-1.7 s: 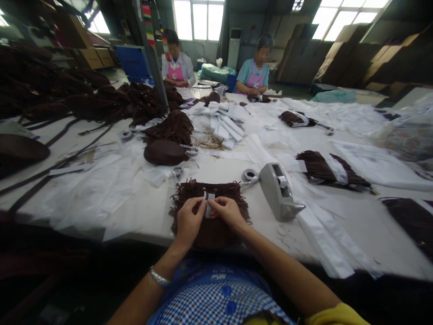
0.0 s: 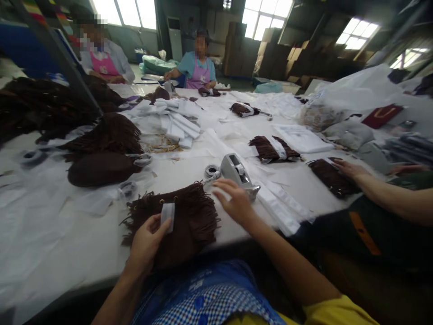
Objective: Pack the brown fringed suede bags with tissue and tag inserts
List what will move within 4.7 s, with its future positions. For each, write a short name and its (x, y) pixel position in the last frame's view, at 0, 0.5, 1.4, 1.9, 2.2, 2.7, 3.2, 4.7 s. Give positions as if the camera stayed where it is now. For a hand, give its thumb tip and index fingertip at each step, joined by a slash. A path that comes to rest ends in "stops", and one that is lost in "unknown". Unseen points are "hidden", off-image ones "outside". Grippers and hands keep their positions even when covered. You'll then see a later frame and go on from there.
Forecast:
brown fringed suede bag: (176, 227) (175, 228) (171, 232) (170, 234) (170, 234) (174, 231) (174, 232) (168, 238)
left hand: (173, 218)/(169, 214) (172, 217)/(169, 213) (172, 218)/(170, 211) (168, 220)/(169, 212) (166, 219)/(170, 214) (171, 219)/(164, 212) (171, 219)/(164, 211) (168, 225)/(162, 213)
right hand: (215, 192)/(211, 185) (256, 177)/(255, 180) (184, 210)/(187, 213) (167, 210)/(179, 217) (166, 212)/(170, 219) (230, 185)/(231, 180) (261, 183)/(258, 184) (178, 215)/(178, 195)

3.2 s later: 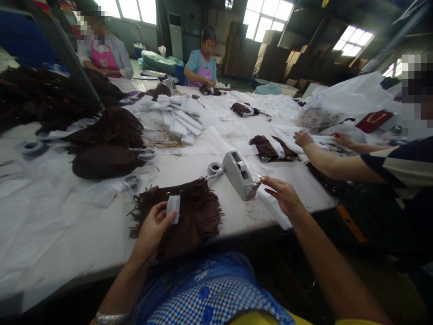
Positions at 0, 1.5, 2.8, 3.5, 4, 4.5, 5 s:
brown fringed suede bag: (180, 222) (175, 227) hidden (183, 194) (179, 192) (180, 213) (176, 215)
white tissue wrap: (173, 209) (175, 207) hidden (173, 200) (173, 197) (171, 205) (171, 205)
brown paper hang tag with string: hidden hidden hidden hidden (151, 115) (165, 145) (181, 175)
left hand: (177, 210)/(170, 203) (174, 216)/(168, 205) (173, 138)/(170, 135) (171, 138)/(169, 134) (157, 110)/(154, 112) (165, 141)/(167, 142) (167, 187)/(171, 182)
right hand: (264, 178)/(260, 180) (184, 207)/(184, 188) unknown

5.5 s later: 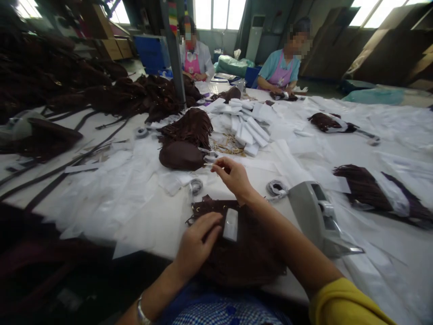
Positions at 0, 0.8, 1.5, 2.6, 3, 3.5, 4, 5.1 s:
brown fringed suede bag: (233, 246) (229, 242) (228, 246) (222, 246) (220, 247) (219, 248) (215, 245) (212, 246)
brown paper hang tag with string: (245, 200) (239, 202) (238, 202) (232, 202) (230, 202) (229, 203) (228, 203) hidden
coiled strap wrapped in tissue: (196, 186) (196, 186) (196, 186) (181, 192) (182, 191) (181, 191) (180, 191) (186, 186)
left hand: (216, 227)/(220, 215) (191, 195)/(191, 198) (189, 200)/(184, 204) (185, 202)/(178, 201) (184, 201)/(178, 201) (184, 201)/(178, 201) (183, 200)/(178, 201) (187, 198)/(186, 191)
right hand: (213, 168)/(212, 170) (199, 196)/(196, 196) (199, 205)/(196, 206) (193, 206)/(193, 208) (195, 207)/(191, 209) (194, 205)/(193, 208) (193, 206)/(189, 205) (194, 197)/(196, 192)

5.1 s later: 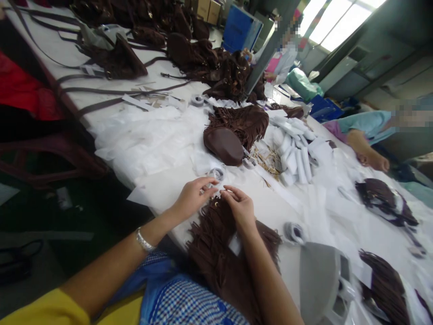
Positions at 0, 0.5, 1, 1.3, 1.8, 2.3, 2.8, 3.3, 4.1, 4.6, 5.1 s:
coiled strap wrapped in tissue: (216, 174) (216, 174) (216, 174) (216, 176) (220, 180) (219, 180) (219, 180) (224, 180) stops
left hand: (218, 189)/(219, 182) (220, 194)/(222, 191) (217, 192)/(217, 185) (215, 187)/(210, 183) (215, 191)/(213, 183) (214, 192)/(212, 185) (214, 191)/(212, 185) (211, 199)/(213, 196) (210, 202)/(214, 193) (214, 202)/(217, 191) (225, 200)/(222, 199)
right hand: (223, 193)/(224, 187) (225, 191)/(224, 189) (223, 193)/(220, 193) (223, 196)/(219, 196) (221, 198)/(218, 196) (218, 199)/(214, 198) (217, 198)/(213, 199) (218, 198)/(215, 195) (217, 198)/(216, 193) (217, 202)/(219, 202) (226, 200)/(224, 197)

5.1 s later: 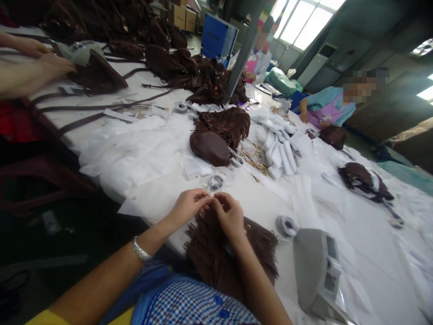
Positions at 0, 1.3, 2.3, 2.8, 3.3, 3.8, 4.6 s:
coiled strap wrapped in tissue: (216, 182) (216, 182) (216, 182) (218, 182) (196, 179) stops
left hand: (214, 200)/(213, 199) (209, 197)/(211, 198) (212, 194)/(207, 205) (216, 192)/(210, 192) (208, 191)/(206, 193) stops

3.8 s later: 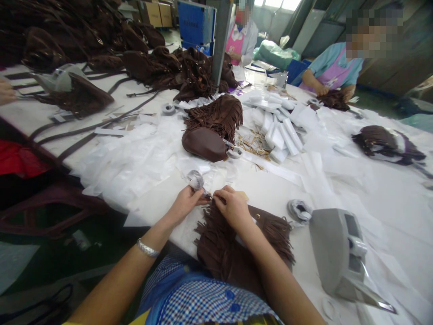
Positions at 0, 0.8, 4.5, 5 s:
coiled strap wrapped in tissue: (195, 179) (194, 179) (216, 177) (216, 177)
left hand: (206, 189)/(206, 191) (204, 188)/(203, 190) (213, 203)/(215, 202) (212, 200)/(213, 200)
right hand: (215, 197)/(212, 198) (214, 198)/(209, 198) (216, 198)/(224, 198) (218, 194)/(222, 197)

